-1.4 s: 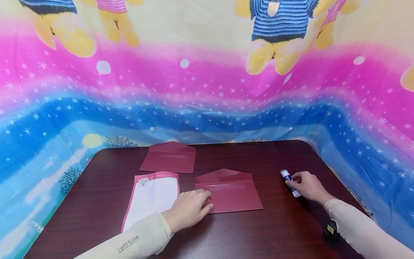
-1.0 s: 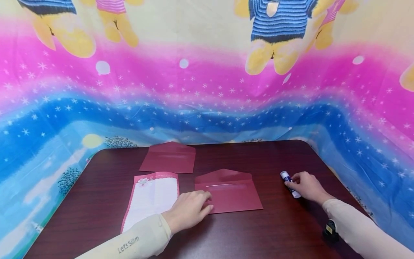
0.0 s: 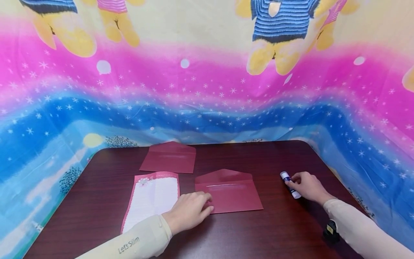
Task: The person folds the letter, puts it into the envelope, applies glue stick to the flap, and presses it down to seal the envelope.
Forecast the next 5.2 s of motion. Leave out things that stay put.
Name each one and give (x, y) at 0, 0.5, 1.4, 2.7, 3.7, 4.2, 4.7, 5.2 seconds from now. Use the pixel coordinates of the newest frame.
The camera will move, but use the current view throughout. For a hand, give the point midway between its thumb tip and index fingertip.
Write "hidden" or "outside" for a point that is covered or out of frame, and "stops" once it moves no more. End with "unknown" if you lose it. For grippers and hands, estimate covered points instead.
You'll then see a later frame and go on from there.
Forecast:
left hand: (213, 206) (213, 207) (214, 184) (220, 192) (237, 199) (231, 201) (216, 201) (211, 204)
right hand: (291, 184) (291, 183) (268, 177) (239, 189) (239, 197) stops

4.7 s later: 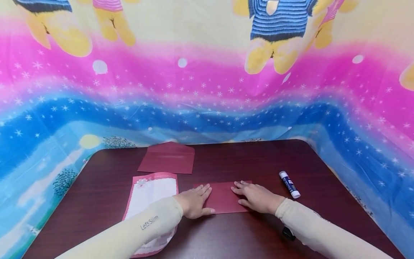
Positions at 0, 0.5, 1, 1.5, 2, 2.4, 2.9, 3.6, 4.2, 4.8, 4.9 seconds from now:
right hand: (237, 196) (236, 197) (215, 203) (226, 201) (244, 195) (246, 196) (246, 197) (248, 196) (247, 213) (243, 221) (243, 219)

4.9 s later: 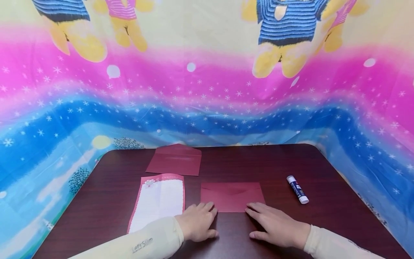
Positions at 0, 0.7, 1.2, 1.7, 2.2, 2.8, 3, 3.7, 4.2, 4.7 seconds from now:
dark red envelope: (232, 197) (231, 184) (230, 173) (228, 168) stops
left hand: (220, 223) (222, 205) (223, 193) (222, 185) (222, 182) (222, 179) (221, 179) (200, 184) (178, 187) (152, 196)
right hand: (249, 223) (247, 203) (244, 191) (242, 186) (241, 183) (243, 177) (243, 177) (234, 190) (223, 199) (214, 207)

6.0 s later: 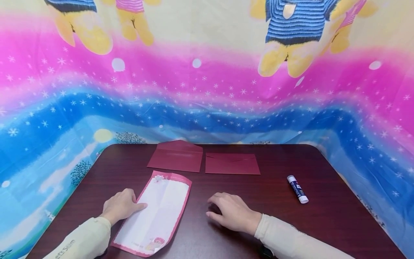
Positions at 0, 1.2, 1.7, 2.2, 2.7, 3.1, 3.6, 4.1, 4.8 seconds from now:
white letter paper with pink border: (157, 210) (184, 206) (204, 200) (215, 197) (218, 200) (218, 216) (222, 219) (222, 228) (217, 206)
left hand: (140, 206) (162, 197) (181, 192) (191, 192) (195, 196) (196, 200) (198, 208) (214, 222) (206, 205)
right hand: (209, 210) (220, 203) (223, 196) (230, 195) (234, 194) (238, 193) (236, 191) (223, 192) (234, 186)

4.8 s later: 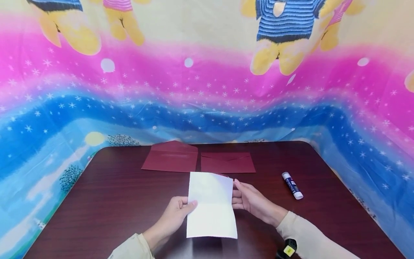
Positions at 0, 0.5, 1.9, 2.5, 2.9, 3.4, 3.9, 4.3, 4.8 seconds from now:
white letter paper with pink border: (211, 204) (211, 202) (216, 221) (218, 227) (215, 214) (215, 210) (212, 205) (214, 206) (218, 200)
left hand: (202, 205) (201, 203) (204, 214) (214, 223) (210, 212) (211, 209) (206, 203) (208, 205) (186, 184)
right hand: (230, 185) (225, 200) (226, 201) (223, 204) (227, 198) (230, 195) (222, 196) (222, 198) (227, 193)

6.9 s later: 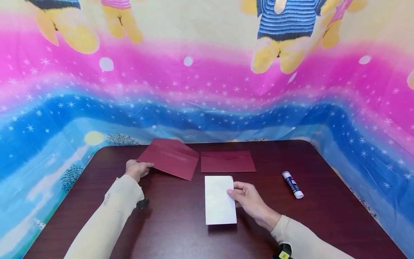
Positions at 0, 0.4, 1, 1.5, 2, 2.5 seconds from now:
dark red envelope: (169, 158) (164, 160) (173, 167) (188, 176) (203, 188) (203, 191)
white letter paper with pink border: (220, 199) (220, 199) (223, 197) (226, 194) (223, 189) (229, 186)
left hand: (146, 163) (145, 161) (162, 165) (178, 173) (191, 181) (191, 185)
right hand: (228, 191) (228, 191) (230, 188) (231, 188) (229, 181) (234, 179)

